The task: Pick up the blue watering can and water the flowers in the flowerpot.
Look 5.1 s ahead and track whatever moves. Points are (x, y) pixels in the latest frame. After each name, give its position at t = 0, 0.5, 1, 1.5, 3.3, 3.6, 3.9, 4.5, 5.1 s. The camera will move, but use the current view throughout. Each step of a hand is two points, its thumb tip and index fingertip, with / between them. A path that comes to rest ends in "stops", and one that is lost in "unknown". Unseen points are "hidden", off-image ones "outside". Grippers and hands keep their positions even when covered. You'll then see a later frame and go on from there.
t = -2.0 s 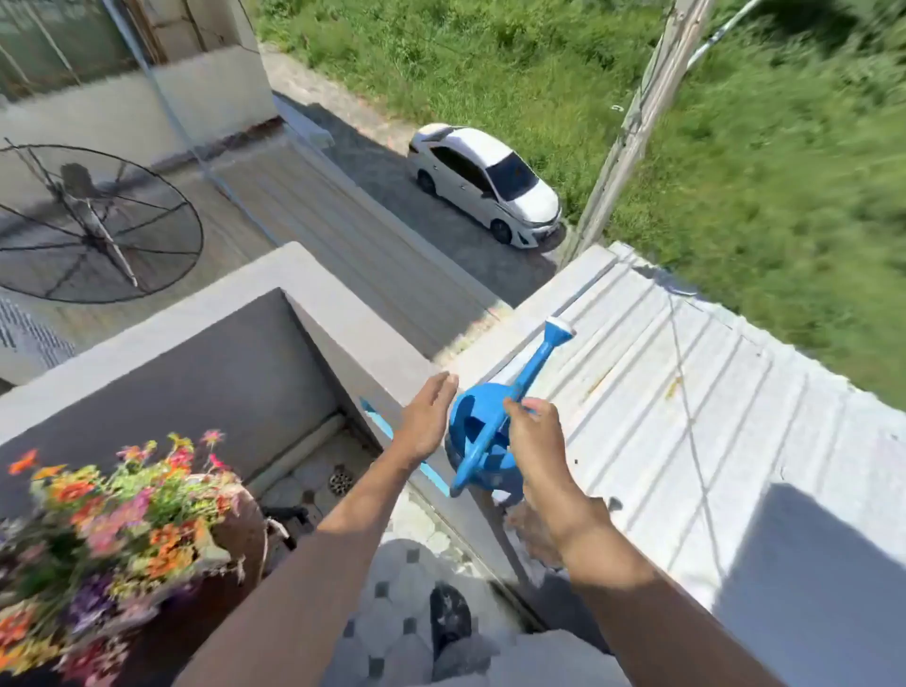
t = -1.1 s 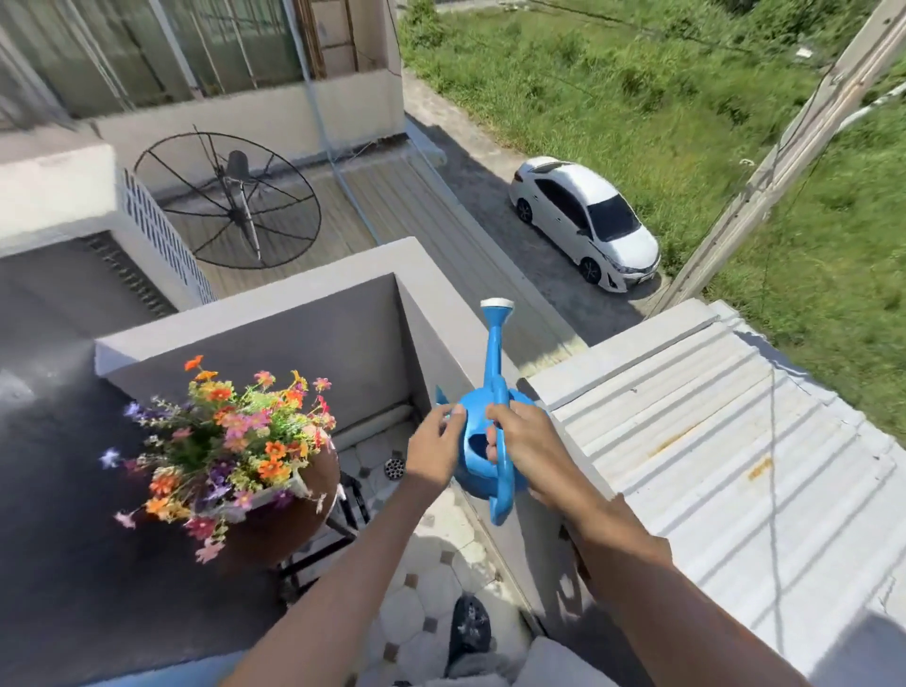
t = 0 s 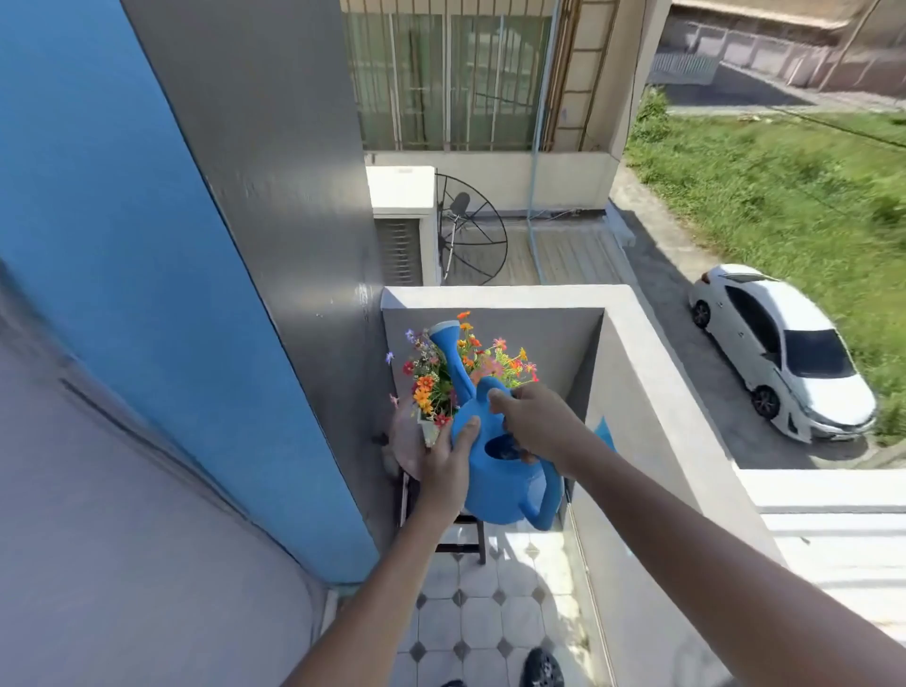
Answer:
blue watering can: (498, 460) (522, 468) (523, 455) (578, 463) (499, 455) (509, 485) (530, 509) (584, 505) (580, 494)
left hand: (484, 412)/(486, 420) (489, 408)/(498, 441) (499, 392)/(500, 431) (550, 401)/(544, 439) (469, 398)/(469, 441) (475, 427)/(479, 469) (496, 446)/(498, 493) (558, 435)/(556, 469) (553, 424)/(550, 456)
right hand: (494, 393)/(496, 418) (517, 386)/(512, 391) (520, 368)/(525, 378) (582, 401)/(581, 400) unknown

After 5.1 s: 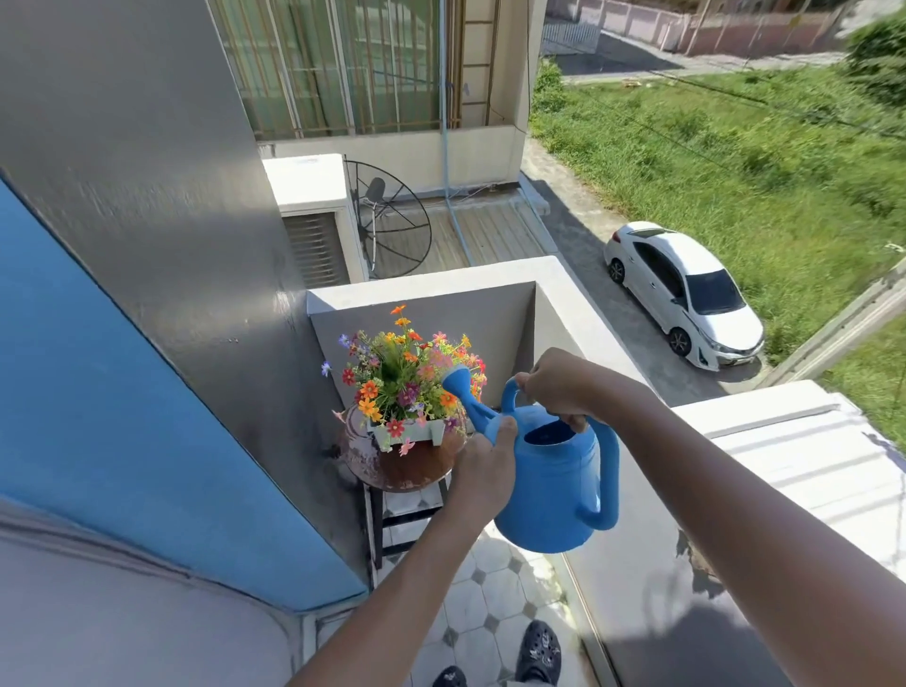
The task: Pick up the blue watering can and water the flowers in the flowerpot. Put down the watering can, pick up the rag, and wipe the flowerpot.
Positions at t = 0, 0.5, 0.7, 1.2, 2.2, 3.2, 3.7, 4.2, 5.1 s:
blue watering can: (545, 479) (528, 470) (524, 462) (496, 442) (502, 465) (530, 445) (614, 414) (677, 412) (679, 415)
left hand: (508, 414)/(510, 444) (492, 409)/(499, 448) (488, 403)/(495, 443) (459, 382)/(462, 423) (457, 411)/(464, 452) (520, 397)/(513, 405) (606, 387)/(605, 391) (667, 371)/(668, 376) (753, 365)/(749, 362)
right hand: (523, 381)/(535, 400) (504, 378)/(517, 392) (501, 372)/(513, 386) (478, 355)/(485, 361) (461, 375)/(476, 384) (543, 369)/(542, 402) (648, 365)/(636, 374) (710, 364)/(692, 370) (772, 436)/(763, 430)

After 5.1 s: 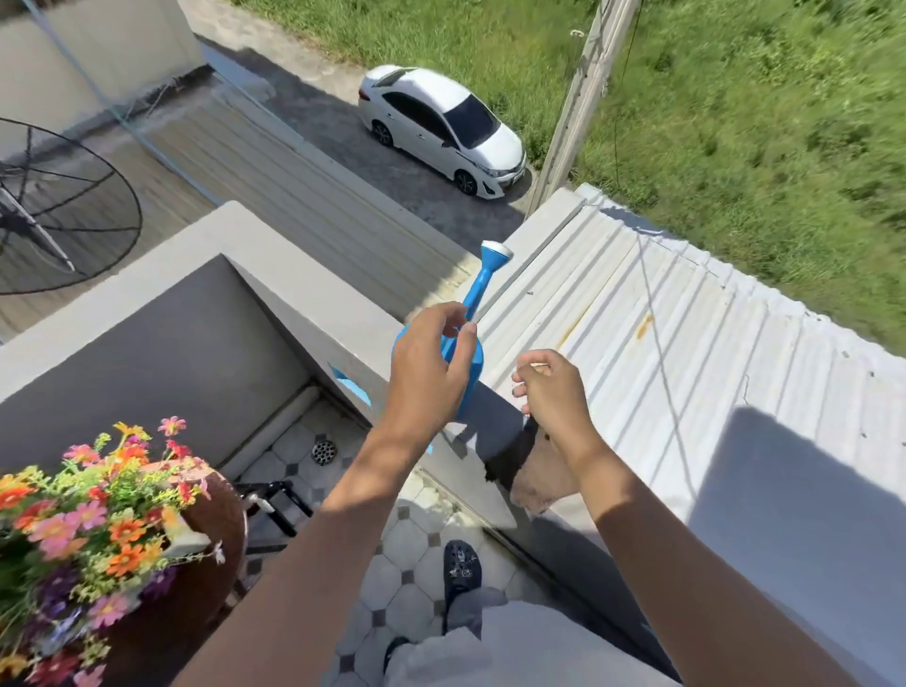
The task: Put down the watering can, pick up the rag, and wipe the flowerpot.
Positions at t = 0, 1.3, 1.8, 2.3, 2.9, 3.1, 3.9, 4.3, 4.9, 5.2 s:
white flowerpot with colorful flowers: (92, 545) (92, 545) (92, 545) (92, 545) (92, 545) (88, 547) (73, 535) outside outside outside
brown rag: (541, 472) (421, 500) outside outside (196, 565) (201, 541) (170, 477) (15, 486) outside outside
left hand: (467, 323)/(464, 313) (390, 533)/(406, 475) outside/(72, 644) (40, 685)/(37, 658) (153, 605)/(169, 605) (133, 576)/(160, 572) (107, 612)/(121, 594) outside outside outside
right hand: (526, 368)/(516, 364) (461, 485)/(433, 478) (172, 606)/(181, 563) outside (200, 530)/(209, 540) (208, 510)/(216, 522) (186, 448)/(177, 443) (9, 430)/(12, 446) outside outside

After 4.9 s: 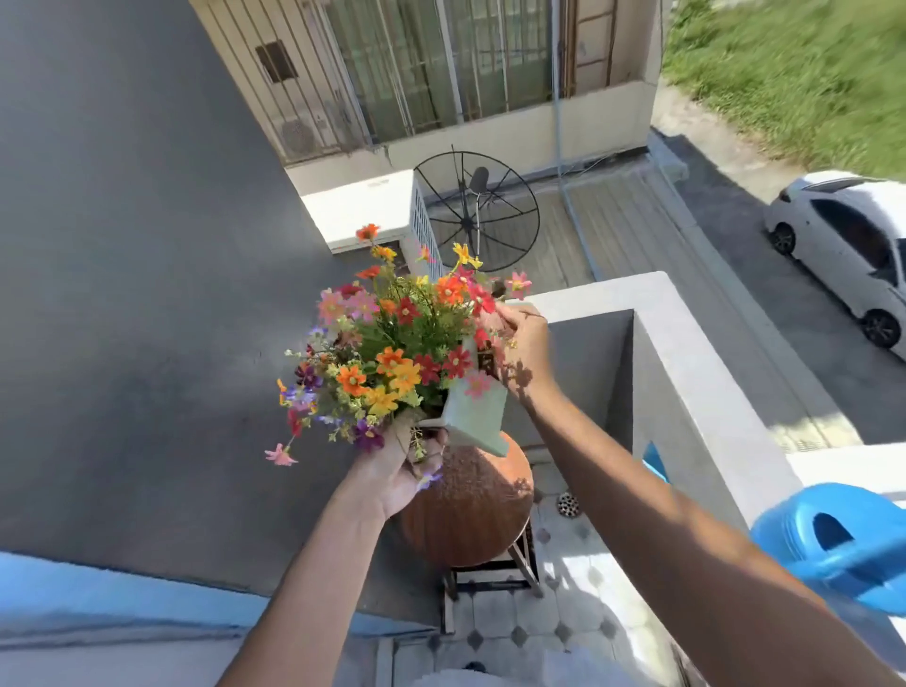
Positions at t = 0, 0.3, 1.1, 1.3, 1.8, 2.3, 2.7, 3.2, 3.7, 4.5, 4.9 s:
white flowerpot with colorful flowers: (411, 364) (395, 341) (408, 350) (400, 346) (408, 348) (392, 333) (385, 339) (392, 349) (405, 345) (399, 328) (416, 339)
brown rag: (490, 354) (475, 375) (496, 405) (469, 383) (505, 342) (469, 383) (493, 389) (495, 378) (486, 345) (480, 368) (509, 328)
left hand: (424, 416)/(438, 421) (416, 399)/(423, 402) (419, 408)/(433, 408) (432, 403)/(436, 409) (436, 404)/(443, 411) (419, 386)/(423, 388) (415, 389)/(423, 393) (426, 403)/(420, 404) (435, 404)/(444, 406) (418, 386)/(421, 391) (434, 397)/(441, 399)
right hand: (484, 308)/(482, 310) (456, 395)/(453, 377) (490, 384)/(489, 378) (468, 350)/(460, 347) (506, 327)/(502, 321) (458, 373)/(451, 367) (487, 368)/(480, 368) (492, 365)/(485, 355) (482, 331)/(475, 319) (470, 381)/(459, 366) (505, 299)/(491, 290)

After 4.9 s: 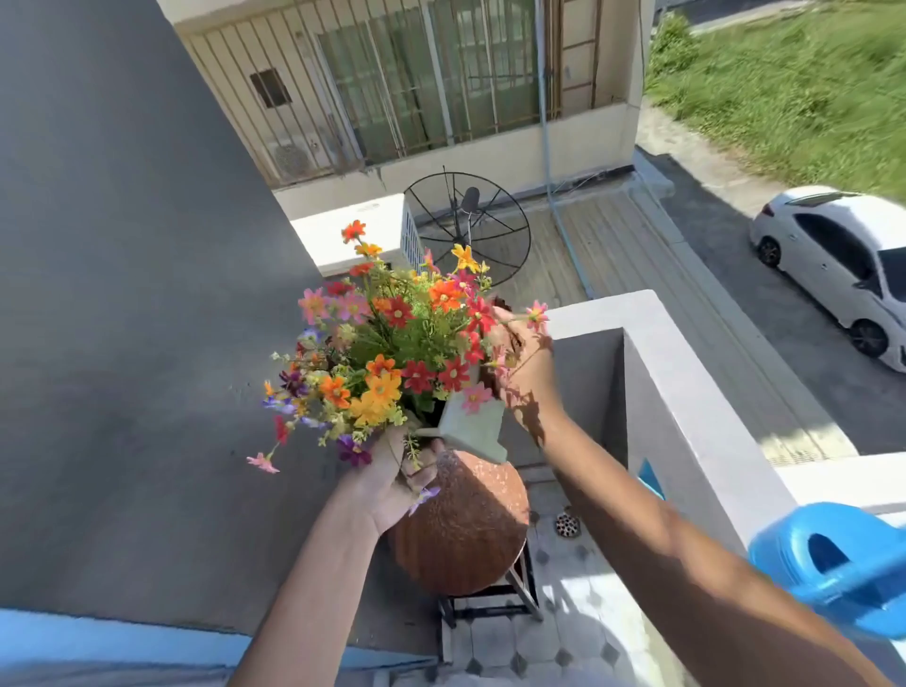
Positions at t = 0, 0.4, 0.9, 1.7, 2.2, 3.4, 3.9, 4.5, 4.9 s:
white flowerpot with colorful flowers: (406, 365) (388, 351) (413, 359) (420, 365) (431, 348) (395, 350) (378, 349) (386, 349) (393, 357)
brown rag: (498, 354) (476, 392) (498, 382) (541, 394) (505, 413) (496, 340) (486, 407) (485, 411) (495, 340)
left hand: (424, 425)/(431, 428) (406, 412)/(404, 415) (402, 424)/(416, 428) (356, 403)/(364, 403) (382, 421)/(397, 437) (426, 410)/(425, 422) (411, 404)/(403, 414) (420, 407)/(417, 418) (426, 416)/(427, 423)
right hand: (494, 326)/(480, 316) (469, 404)/(461, 387) (501, 343)/(495, 336) (488, 356)/(521, 369) (486, 358)/(511, 371) (491, 317)/(491, 312) (477, 409)/(478, 393) (485, 394)/(478, 387) (486, 339)/(484, 318)

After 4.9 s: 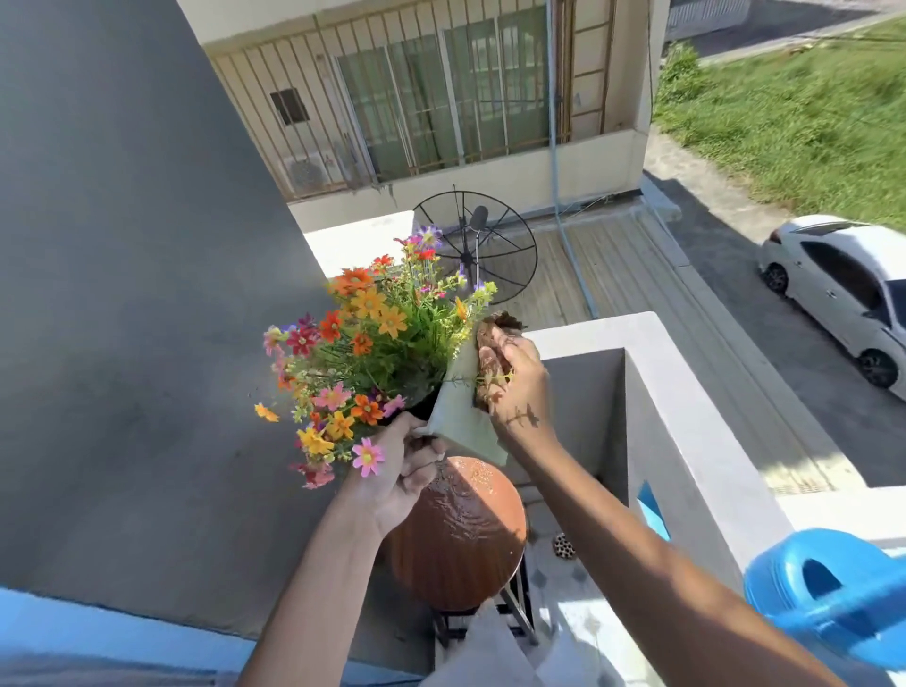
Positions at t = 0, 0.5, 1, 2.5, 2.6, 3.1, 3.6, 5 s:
white flowerpot with colorful flowers: (396, 367) (397, 356) (387, 350) (393, 345) (393, 343) (408, 350) (414, 324) (429, 347)
brown rag: (495, 354) (482, 352) (468, 385) (488, 416) (485, 416) (504, 355) (531, 357) (483, 433)
left hand: (426, 425)/(426, 432) (429, 416)/(429, 426) (422, 410)/(425, 420) (429, 401)/(430, 409) (426, 400)/(430, 408) (427, 415)/(430, 419) (390, 392)/(392, 403) (448, 397)/(464, 432)
right hand: (486, 353)/(485, 333) (479, 334)/(469, 324) (456, 391)/(450, 370) (485, 418)/(475, 398) (482, 413)/(473, 395) (500, 343)/(494, 325) (527, 317)/(510, 301) (492, 387)/(487, 381)

